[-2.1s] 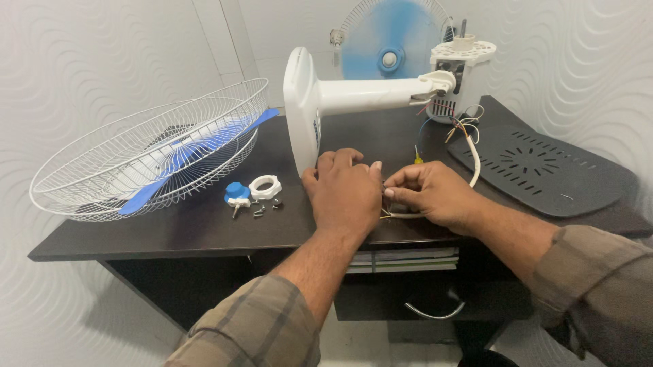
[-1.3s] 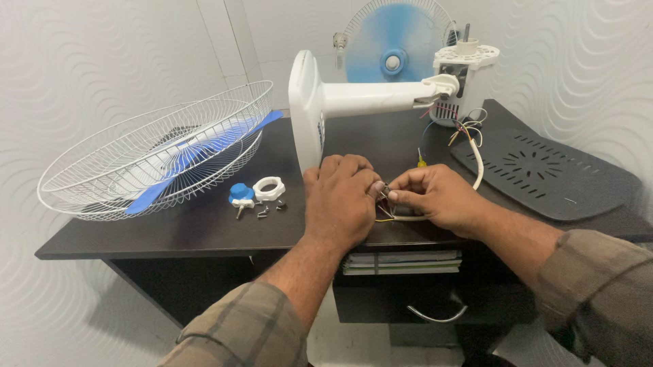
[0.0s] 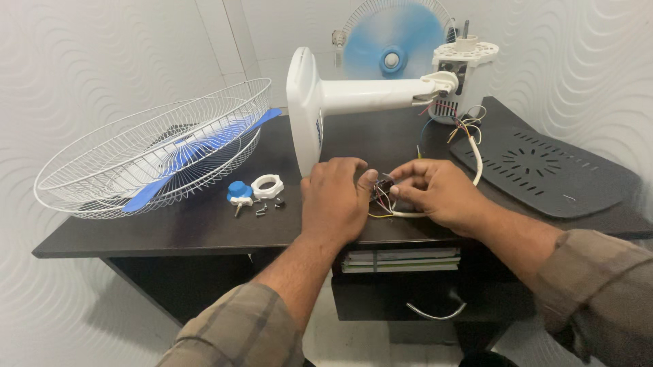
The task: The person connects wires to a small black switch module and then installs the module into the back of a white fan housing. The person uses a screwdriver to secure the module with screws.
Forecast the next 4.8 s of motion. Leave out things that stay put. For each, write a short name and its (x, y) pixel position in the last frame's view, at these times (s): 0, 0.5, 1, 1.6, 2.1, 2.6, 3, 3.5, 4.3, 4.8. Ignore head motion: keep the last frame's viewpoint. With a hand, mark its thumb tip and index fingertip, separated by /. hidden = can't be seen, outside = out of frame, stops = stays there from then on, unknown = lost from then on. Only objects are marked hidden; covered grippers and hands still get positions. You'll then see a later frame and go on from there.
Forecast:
left hand: (373, 173)/(363, 167) (371, 201)/(361, 185) (377, 197)/(367, 184) (377, 198)/(369, 185) (377, 199)/(370, 184) (380, 202)/(369, 185) (387, 201)/(373, 185) (380, 198)/(369, 185) (380, 186)/(377, 183) (368, 176)/(366, 200)
right hand: (394, 191)/(390, 184) (396, 180)/(393, 185) (395, 185)/(398, 194) (394, 185)/(397, 195) (392, 184)/(396, 194) (395, 183)/(398, 193) (395, 184)/(399, 194) (393, 184)/(395, 192) (390, 191)/(385, 192) (388, 194)/(385, 198)

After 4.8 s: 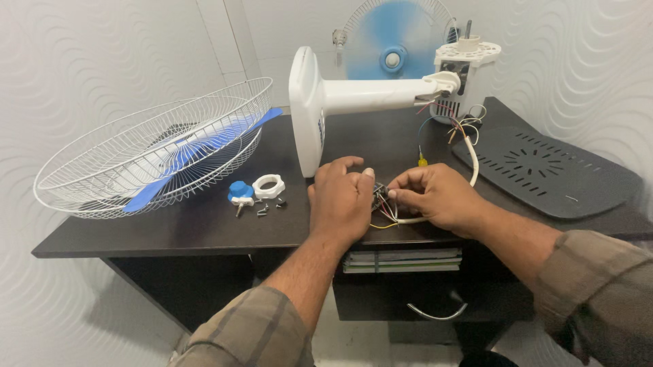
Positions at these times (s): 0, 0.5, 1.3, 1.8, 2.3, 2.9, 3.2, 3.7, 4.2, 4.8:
left hand: (370, 176)/(368, 201) (383, 188)/(380, 191) (362, 160)/(357, 171) (379, 181)/(376, 188) (374, 172)/(366, 188) (369, 178)/(366, 182) (379, 192)/(357, 165) (381, 196)/(355, 169) stops
right hand: (390, 194)/(386, 198) (391, 195)/(385, 198) (392, 193)/(388, 197) (391, 196)/(385, 199) (392, 198)/(386, 198) (392, 197)/(388, 199) (394, 190)/(393, 190) (395, 184)/(397, 190) stops

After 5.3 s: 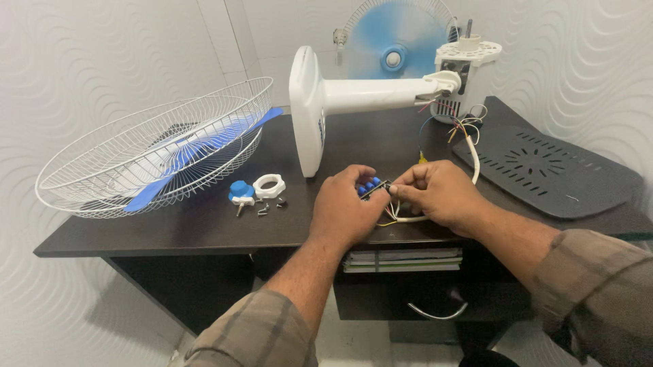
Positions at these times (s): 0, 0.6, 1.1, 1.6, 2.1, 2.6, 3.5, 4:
black switch module with blue buttons and white cable: (373, 189) (383, 192) (377, 190) (375, 190) (373, 192) (376, 193) (371, 197) (380, 203)
left hand: (381, 192)/(371, 177) (379, 179)/(377, 190) (389, 197)/(384, 181) (383, 196)/(383, 188) (382, 198)/(383, 190) (385, 197)/(378, 191) (343, 181)/(329, 163) (324, 161)/(312, 151)
right hand: (392, 190)/(394, 193) (392, 195)/(390, 187) (394, 196)/(391, 181) (393, 197)/(390, 183) (398, 199)/(390, 189) (393, 181)/(388, 177) (409, 176)/(409, 162) (405, 205)/(406, 187)

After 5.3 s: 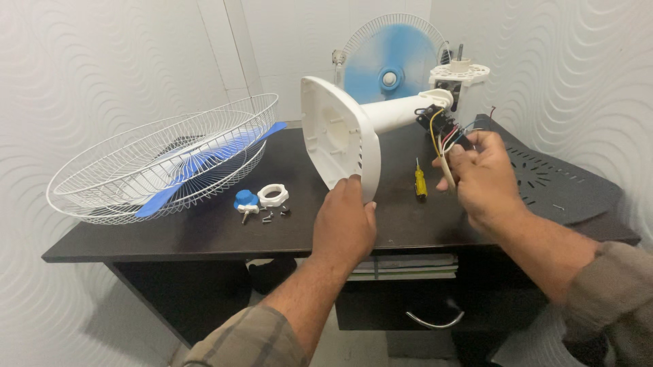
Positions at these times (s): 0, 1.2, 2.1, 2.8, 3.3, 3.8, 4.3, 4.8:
black switch module with blue buttons and white cable: (437, 124) (417, 165) (393, 183) (400, 205) (453, 196) (437, 195) (330, 179) (324, 209)
white fan housing with base and motor: (367, 124) (361, 120) (369, 125) (369, 125) (397, 124) (396, 126) (388, 129) (388, 129)
left hand: (373, 205)/(358, 181) (415, 186)/(399, 161) (413, 196)/(375, 165) (419, 215)/(384, 188) (468, 203)/(441, 180) (451, 201)/(429, 185) (343, 180)/(314, 172) (338, 216)/(316, 216)
right hand: (451, 146)/(458, 140) (441, 171)/(441, 163) (451, 174)/(479, 161) (497, 94)/(485, 93) (542, 68)/(527, 66) (544, 62)/(531, 65) (479, 31)/(477, 37) (384, 95)/(365, 131)

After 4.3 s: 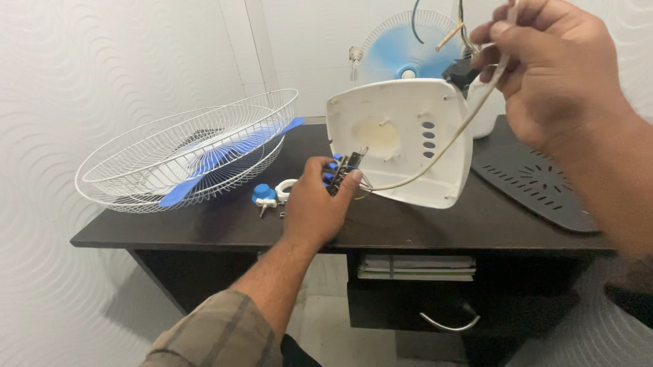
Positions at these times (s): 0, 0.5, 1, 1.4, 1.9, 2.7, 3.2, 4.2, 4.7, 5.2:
black switch module with blue buttons and white cable: (345, 172) (338, 202) (360, 217) (350, 219) (376, 244) (382, 268) (377, 259) (376, 276) (366, 293) (383, 324)
left hand: (358, 174)/(330, 167) (352, 210)/(330, 210) (360, 108)/(393, 145) (394, 142)/(391, 139) (357, 127)/(346, 121) (316, 112)/(343, 123) (357, 138)/(323, 151) (382, 138)/(397, 145) (376, 141)/(387, 150) (391, 157)/(396, 173)
right hand: (500, 26)/(499, 32) (402, 91)/(382, 127) (391, 131)/(411, 165) (379, 195)/(391, 197) (388, 157)/(390, 185) (376, 167)/(389, 189) (396, 146)/(398, 170) (376, 168)/(376, 190) (400, 124)/(376, 151) (384, 134)/(371, 141)

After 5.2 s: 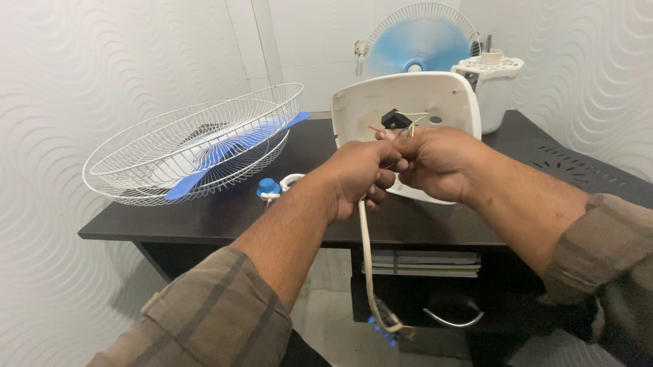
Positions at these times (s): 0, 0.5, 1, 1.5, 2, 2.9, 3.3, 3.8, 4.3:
black switch module with blue buttons and white cable: (388, 324) (348, 317) (346, 304) (347, 298) (343, 308) (356, 305) (375, 300) (344, 286) (367, 281)
white fan housing with base and motor: (412, 116) (412, 116) (412, 116) (412, 116) (412, 116) (412, 116) (412, 116) (412, 116) (413, 103)
left hand: (397, 154)/(401, 170) (387, 157)/(394, 173) (375, 140)/(384, 155) (370, 132)/(366, 143) (373, 141)/(381, 148) (373, 117)/(384, 126) (371, 137)/(381, 163) (375, 145)/(375, 152) (372, 128)/(374, 138)
right hand: (389, 130)/(376, 137) (384, 144)/(378, 151) (386, 167)/(376, 149) (376, 165)/(371, 136) (382, 168)/(384, 135) (386, 139)/(374, 149) (387, 128)/(379, 132) (387, 136)/(378, 142) (358, 157)/(359, 166)

